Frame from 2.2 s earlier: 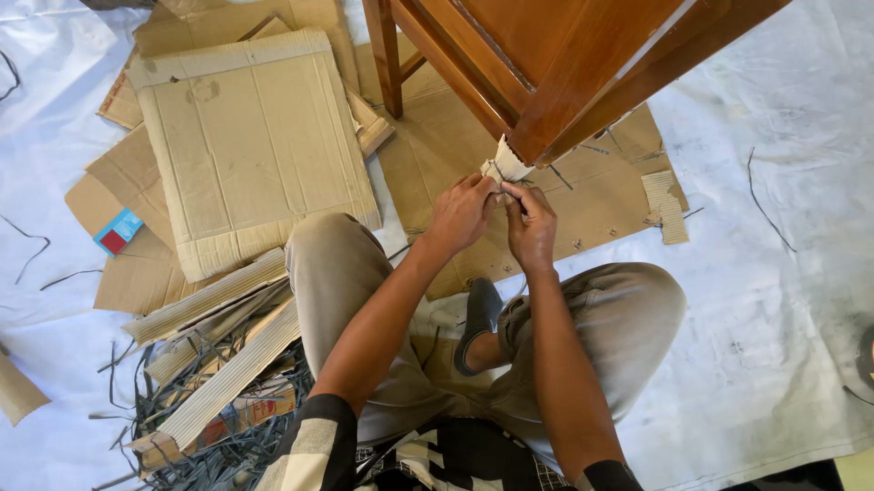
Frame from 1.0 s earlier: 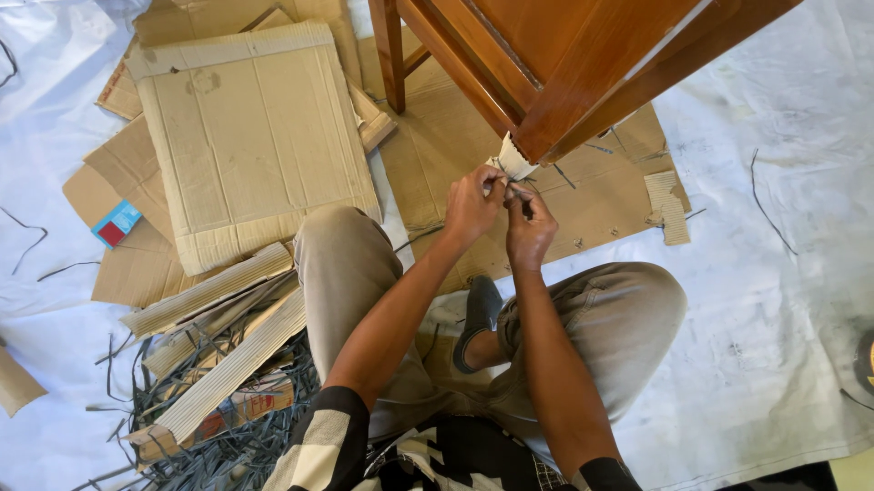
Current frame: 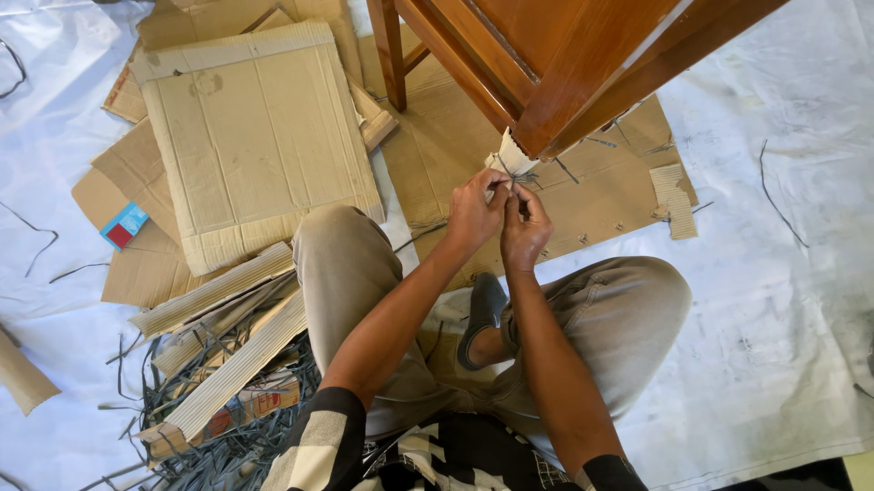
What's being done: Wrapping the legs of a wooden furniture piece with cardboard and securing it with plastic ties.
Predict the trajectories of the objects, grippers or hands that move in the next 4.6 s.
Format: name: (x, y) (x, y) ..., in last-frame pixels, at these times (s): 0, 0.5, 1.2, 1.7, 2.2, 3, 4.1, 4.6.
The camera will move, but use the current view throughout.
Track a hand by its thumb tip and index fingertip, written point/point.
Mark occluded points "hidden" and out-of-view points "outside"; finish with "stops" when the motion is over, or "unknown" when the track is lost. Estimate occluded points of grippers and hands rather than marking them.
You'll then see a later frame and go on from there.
dark grey plastic tie: (513, 175) (512, 177) (510, 175) (511, 178) (511, 180) (507, 181) (482, 167) (482, 167)
left hand: (504, 187)/(508, 184) (508, 189)/(511, 187) (500, 186)/(507, 178) (499, 185)/(506, 177) (500, 179)/(505, 173) (503, 196)/(499, 184) (401, 261)/(403, 263) (326, 287)/(328, 287)
right hand: (510, 195)/(510, 182) (509, 190)/(512, 182) (506, 188)/(507, 184) (509, 189)/(510, 192) (522, 194)/(521, 199) (502, 214)/(500, 212) (408, 264)/(409, 262) (328, 291)/(332, 288)

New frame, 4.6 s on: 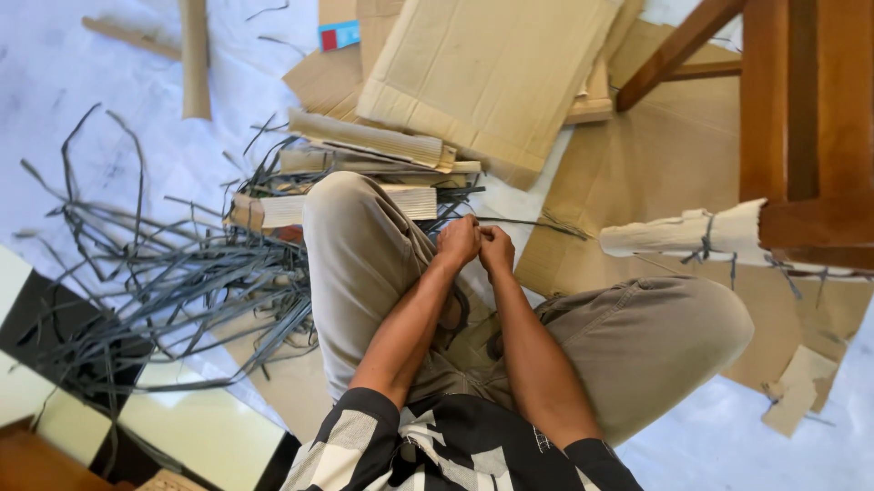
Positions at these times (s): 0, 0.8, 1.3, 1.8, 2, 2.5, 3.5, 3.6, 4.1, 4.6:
corrugated cardboard strip: (350, 206) (350, 206) (336, 214) (387, 127) (404, 120) (424, 117) stops
dark grey plastic tie: hidden hidden hidden hidden (334, 220) (342, 203) (527, 213) (545, 222) (613, 248) (674, 297)
left hand: (478, 227)/(477, 228) (423, 236)/(427, 236) (398, 230)/(399, 229) (366, 228)/(367, 225) (351, 221)/(342, 215) (347, 210)/(338, 197) (514, 247)/(513, 248) (528, 253)/(534, 247) (617, 240)/(618, 242) (681, 275)/(677, 280)
right hand: (476, 231)/(478, 230) (422, 206)/(416, 197) (406, 215)/(407, 204) (455, 188)/(460, 180) (455, 183)/(459, 176) (456, 199)/(454, 194) (545, 182)/(528, 182) (561, 190)/(546, 190) (614, 266)/(602, 270) (684, 316)/(680, 317)

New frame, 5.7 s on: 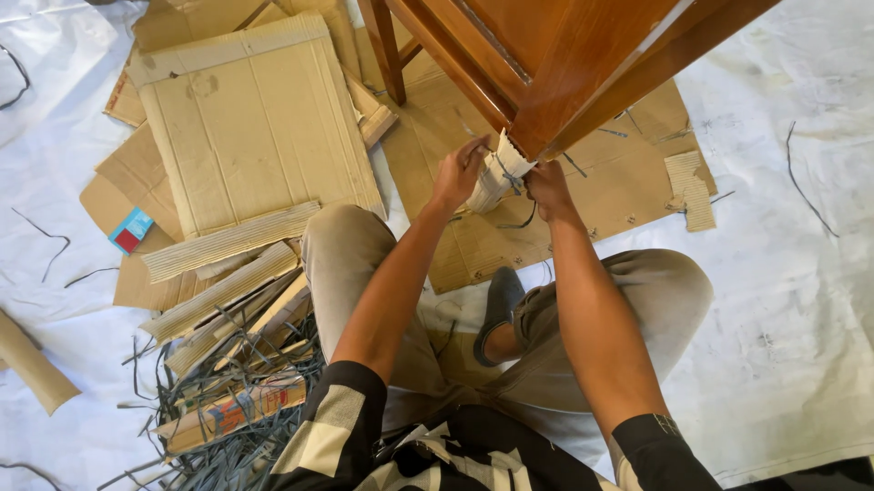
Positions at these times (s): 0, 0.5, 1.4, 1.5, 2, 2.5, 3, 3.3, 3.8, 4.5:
dark grey plastic tie: (512, 199) (493, 194) (493, 205) (492, 206) (502, 205) (498, 210) (497, 219) (499, 211) stops
left hand: (484, 151)/(492, 140) (479, 183)/(477, 181) (494, 194)/(490, 191) (493, 195)/(491, 195) (501, 203)/(497, 202) (503, 200)/(497, 199) (497, 208)/(494, 207) (499, 206)/(495, 203) (501, 205)/(499, 205) (492, 214)/(493, 203)
right hand: (526, 167)/(518, 164) (526, 188)/(523, 197) (497, 218)/(490, 213) (494, 222)/(488, 216) (511, 220)/(507, 213) (500, 224)/(494, 216) (494, 229)/(488, 223) (514, 213)/(510, 206) (508, 197)/(504, 200) (498, 217)/(499, 208)

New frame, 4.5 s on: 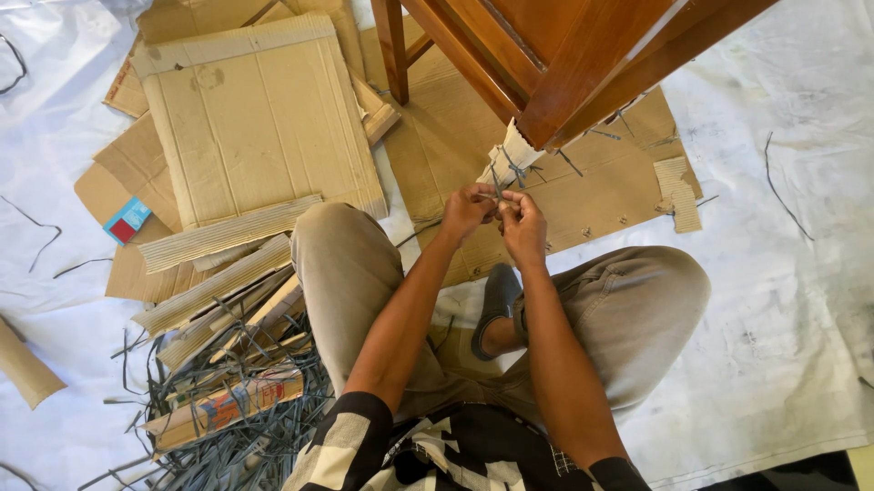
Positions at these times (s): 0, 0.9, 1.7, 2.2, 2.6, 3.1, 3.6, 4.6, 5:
dark grey plastic tie: (497, 196) (494, 192) (497, 190) (498, 187) (502, 178) (504, 179) (495, 195) (497, 184) (499, 183)
left hand: (495, 204)/(495, 193) (484, 175)/(494, 185) (494, 198)/(497, 194) (482, 197)/(479, 197) (480, 180)/(478, 181) (477, 179)/(476, 180) (485, 202)/(487, 201) (499, 183)/(496, 185) (494, 181)/(494, 184)
right hand: (502, 206)/(502, 197) (500, 196)/(501, 197) (506, 201)/(500, 195) (518, 196)/(522, 194) (530, 191)/(534, 192) (529, 198)/(533, 199) (501, 201)/(501, 189) (495, 190)/(496, 184) (499, 189)/(502, 185)

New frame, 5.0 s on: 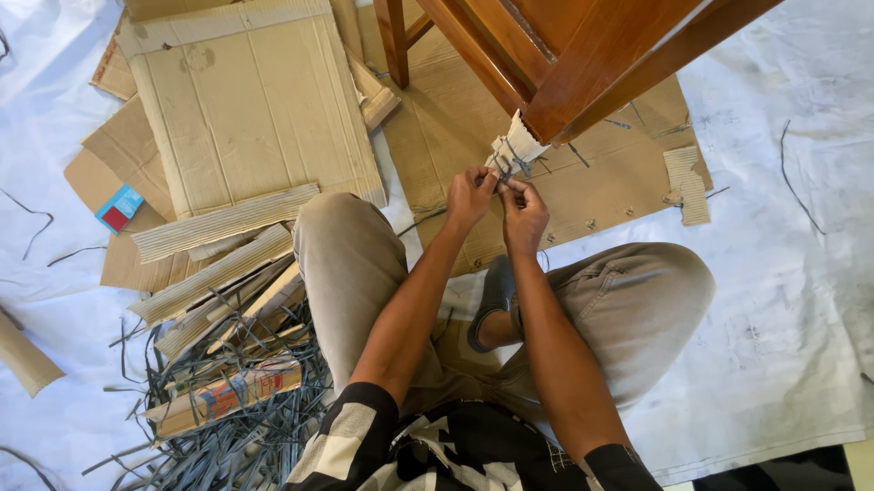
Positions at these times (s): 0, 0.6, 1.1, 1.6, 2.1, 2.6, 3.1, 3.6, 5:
dark grey plastic tie: (501, 179) (499, 172) (497, 173) (499, 180) (499, 178) (503, 182) (504, 184) (498, 185) (476, 158)
left hand: (496, 176)/(496, 179) (495, 179)/(497, 182) (492, 177)/(491, 179) (488, 190)/(495, 181) (487, 187)/(493, 181) (477, 177)/(481, 170) (494, 176)/(492, 171) (492, 177)/(493, 174) (457, 215)/(460, 204)
right hand: (501, 185)/(504, 181) (506, 186)/(503, 178) (498, 187)/(496, 180) (502, 192)/(496, 185) (501, 193)/(499, 183) (514, 193)/(522, 188) (508, 201)/(511, 205) (496, 201)/(497, 206) (473, 239)/(478, 232)

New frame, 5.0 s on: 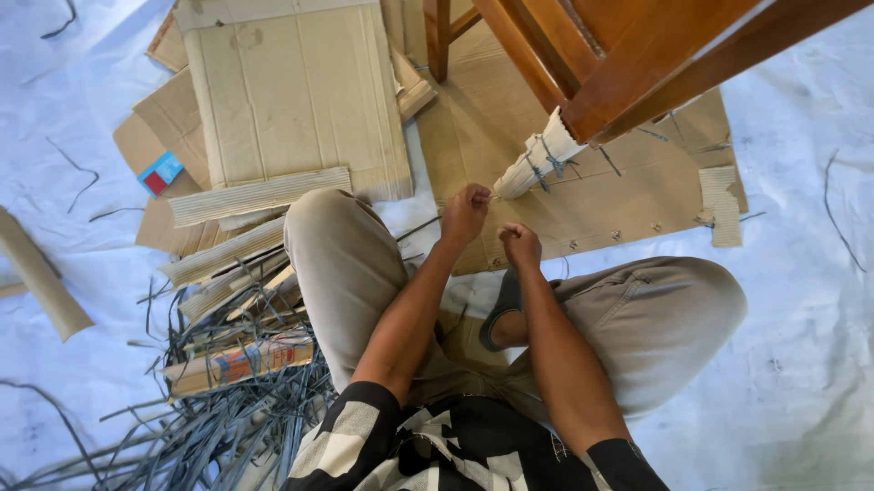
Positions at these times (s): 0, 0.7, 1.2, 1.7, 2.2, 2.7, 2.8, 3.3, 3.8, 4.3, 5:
dark grey plastic tie: hidden hidden hidden hidden (322, 256) (336, 235) (341, 229) (392, 215) (502, 223) (532, 191) (538, 193)
left hand: (484, 207)/(489, 197) (406, 253)/(403, 245) (360, 260)/(363, 255) (341, 257)/(336, 252) (315, 259)/(313, 257) (331, 233)/(328, 220) (336, 233)/(332, 219) (390, 226)/(386, 218) (475, 224)/(471, 214) (491, 169)/(489, 149) (491, 165)/(502, 153)
right hand: (498, 233)/(503, 226) (414, 256)/(416, 250) (358, 259)/(360, 261) (364, 255)/(364, 250) (374, 253)/(374, 249) (358, 225)/(359, 223) (353, 215)/(353, 213) (387, 198)/(392, 197) (512, 209)/(512, 211) (546, 157)/(547, 151) (548, 161)/(547, 159)

